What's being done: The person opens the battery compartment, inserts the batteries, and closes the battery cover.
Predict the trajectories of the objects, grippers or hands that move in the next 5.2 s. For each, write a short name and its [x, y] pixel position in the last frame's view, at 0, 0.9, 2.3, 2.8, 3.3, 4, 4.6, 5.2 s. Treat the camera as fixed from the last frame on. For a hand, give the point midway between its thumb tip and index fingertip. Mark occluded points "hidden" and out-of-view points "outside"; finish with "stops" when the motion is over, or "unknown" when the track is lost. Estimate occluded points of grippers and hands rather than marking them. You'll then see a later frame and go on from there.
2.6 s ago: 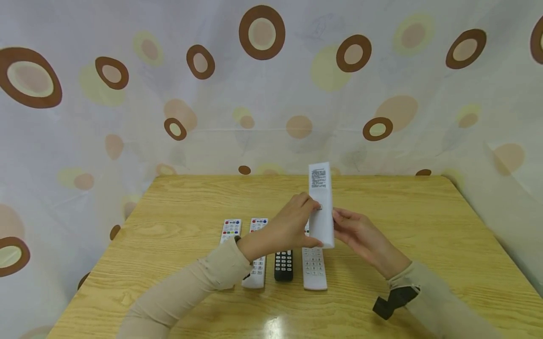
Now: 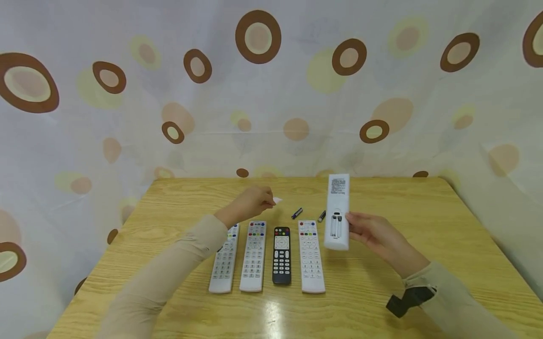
dark blue battery: [322, 217] [322, 217] hidden hidden [307, 204] [327, 222] [326, 231] [325, 230]
left hand: [280, 206] [284, 218] [328, 217] [322, 211] [310, 204] [331, 212] [334, 220] [333, 218]
right hand: [346, 213] [350, 216] [358, 216] [357, 216] [354, 215] [344, 214] stops

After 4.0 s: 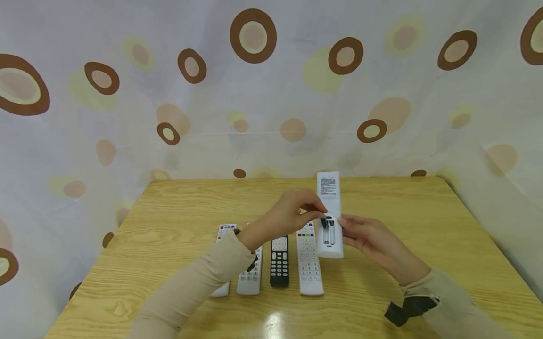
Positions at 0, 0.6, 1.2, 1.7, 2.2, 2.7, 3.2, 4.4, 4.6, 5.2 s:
dark blue battery: [324, 223] [324, 232] [323, 231] [325, 232] [331, 231] [332, 234] [330, 234] [325, 226] [324, 228] [323, 232]
dark blue battery: [294, 214] [294, 214] [294, 214] [294, 214] [294, 214] [297, 212] [301, 197] [328, 229] stops
left hand: [328, 213] [331, 221] [330, 219] [327, 218] [302, 204] [299, 209] [302, 200] [331, 238] stops

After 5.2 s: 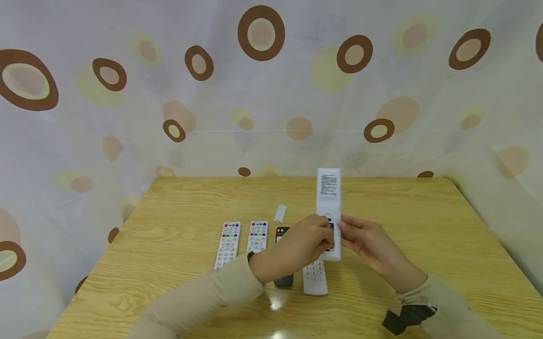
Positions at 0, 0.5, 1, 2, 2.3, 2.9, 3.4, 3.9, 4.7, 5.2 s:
white battery cover: [280, 214] [280, 216] [279, 218] [290, 211] [288, 205] [308, 204] [322, 238] [322, 243] [322, 243] [318, 239]
left hand: [336, 242] [319, 216] [287, 215] [290, 211] [288, 204] [309, 194] [327, 220] [329, 225] [328, 226] [321, 217]
right hand: [341, 217] [344, 219] [345, 221] [341, 223] [341, 223] [337, 222] [335, 222] [334, 224] [335, 222] [330, 222]

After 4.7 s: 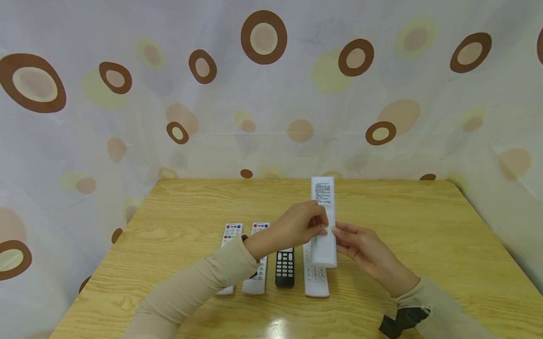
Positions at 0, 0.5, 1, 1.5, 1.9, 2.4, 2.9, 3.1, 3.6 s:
white remote control: [327, 220] [322, 218] [323, 213] [318, 210] [321, 215] [333, 226] [345, 240] [348, 248] hidden
left hand: [330, 227] [322, 219] [324, 214] [323, 211] [325, 211] [332, 222] [344, 245] [345, 252] unknown
right hand: [337, 224] [331, 224] [332, 217] [329, 215] [336, 216] [349, 223] [360, 239] [361, 246] unknown

